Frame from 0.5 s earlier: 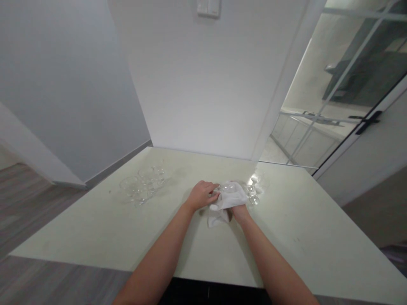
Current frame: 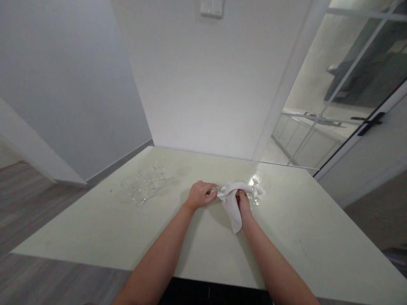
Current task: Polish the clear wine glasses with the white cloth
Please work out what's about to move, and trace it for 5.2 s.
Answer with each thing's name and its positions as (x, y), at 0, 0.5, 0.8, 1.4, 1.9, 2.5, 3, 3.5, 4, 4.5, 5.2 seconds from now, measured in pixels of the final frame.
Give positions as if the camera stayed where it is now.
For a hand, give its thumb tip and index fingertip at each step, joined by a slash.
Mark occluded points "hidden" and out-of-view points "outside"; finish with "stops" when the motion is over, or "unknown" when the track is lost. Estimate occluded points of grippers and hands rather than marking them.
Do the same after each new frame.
left hand: (216, 192)/(217, 188) (218, 194)/(217, 193) (220, 196)/(219, 197) (218, 187)/(218, 187) (213, 186)/(209, 194) (213, 183)/(212, 188) (211, 178)/(214, 189) (220, 192)/(217, 194) (212, 179)/(213, 189) (216, 184)/(215, 192) (219, 188)/(214, 194)
right hand: (238, 187)/(234, 189) (227, 192)/(230, 184) (225, 196)/(229, 189) (229, 192)/(237, 185) (222, 198)/(223, 194) (224, 195)/(226, 189) (219, 202)/(225, 190) (231, 188)/(228, 189) (220, 199)/(228, 187) (220, 200)/(226, 190) (232, 189)/(227, 191)

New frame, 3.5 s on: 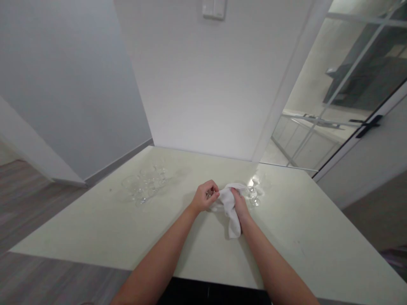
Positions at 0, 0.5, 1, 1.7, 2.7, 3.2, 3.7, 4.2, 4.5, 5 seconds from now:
clear wine glass: (219, 194) (220, 192) (220, 192) (221, 194) (223, 201) (223, 201) (221, 199) stops
left hand: (220, 193)/(217, 195) (212, 179)/(213, 189) (216, 184)/(215, 192) (219, 189)/(214, 195) (217, 197)/(212, 199) (215, 189)/(211, 196) (213, 185)/(210, 194) stops
right hand: (231, 188)/(228, 190) (220, 199)/(228, 188) (220, 200)/(226, 190) (232, 190)/(227, 192) (221, 201)/(218, 200) (222, 204)/(218, 200) (223, 199)/(219, 195) (223, 196)/(219, 194) (222, 201)/(218, 197) (222, 200)/(219, 198)

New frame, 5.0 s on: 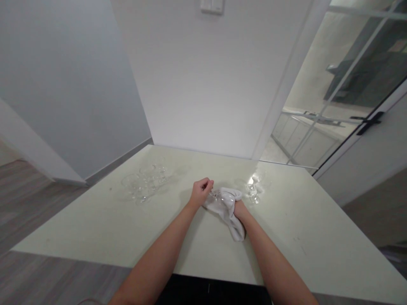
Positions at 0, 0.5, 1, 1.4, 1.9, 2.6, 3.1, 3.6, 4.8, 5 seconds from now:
white cloth: (229, 211) (230, 211) (231, 210) (229, 203) (230, 202) (218, 212) (219, 212) (220, 212) (219, 214) (219, 209)
clear wine glass: (220, 197) (220, 197) (221, 194) (223, 188) (235, 187) (220, 194) (219, 190) (219, 189) (220, 190) (215, 186)
left hand: (213, 182)/(211, 190) (212, 180)/(212, 189) (214, 184)/(212, 192) (210, 177)/(211, 185) (223, 189)/(222, 194) (219, 190)/(225, 187) (218, 186)/(221, 179) (221, 188)/(222, 180) (223, 190)/(222, 181) (218, 182)/(216, 177)
right hand: (222, 199)/(219, 197) (222, 199)/(218, 194) (229, 192)/(222, 193) (234, 187)/(223, 190) (231, 188)/(233, 186) (216, 207)/(214, 201) (215, 202)/(213, 197) (214, 202)/(212, 195) (216, 203)/(213, 196) (218, 199)/(216, 196)

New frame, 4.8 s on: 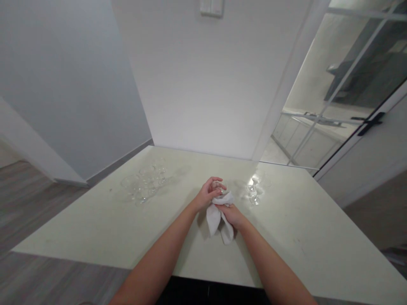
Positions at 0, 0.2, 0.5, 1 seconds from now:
white cloth: (218, 214) (218, 210) (222, 204) (225, 206)
clear wine glass: (219, 191) (215, 186) (207, 182) (217, 189)
left hand: (222, 190)/(221, 181) (217, 183)/(215, 177) (201, 173)/(202, 171) (226, 195)/(219, 175)
right hand: (215, 203)/(212, 196) (217, 199)/(215, 196) (226, 192)/(223, 191) (228, 190)/(223, 189)

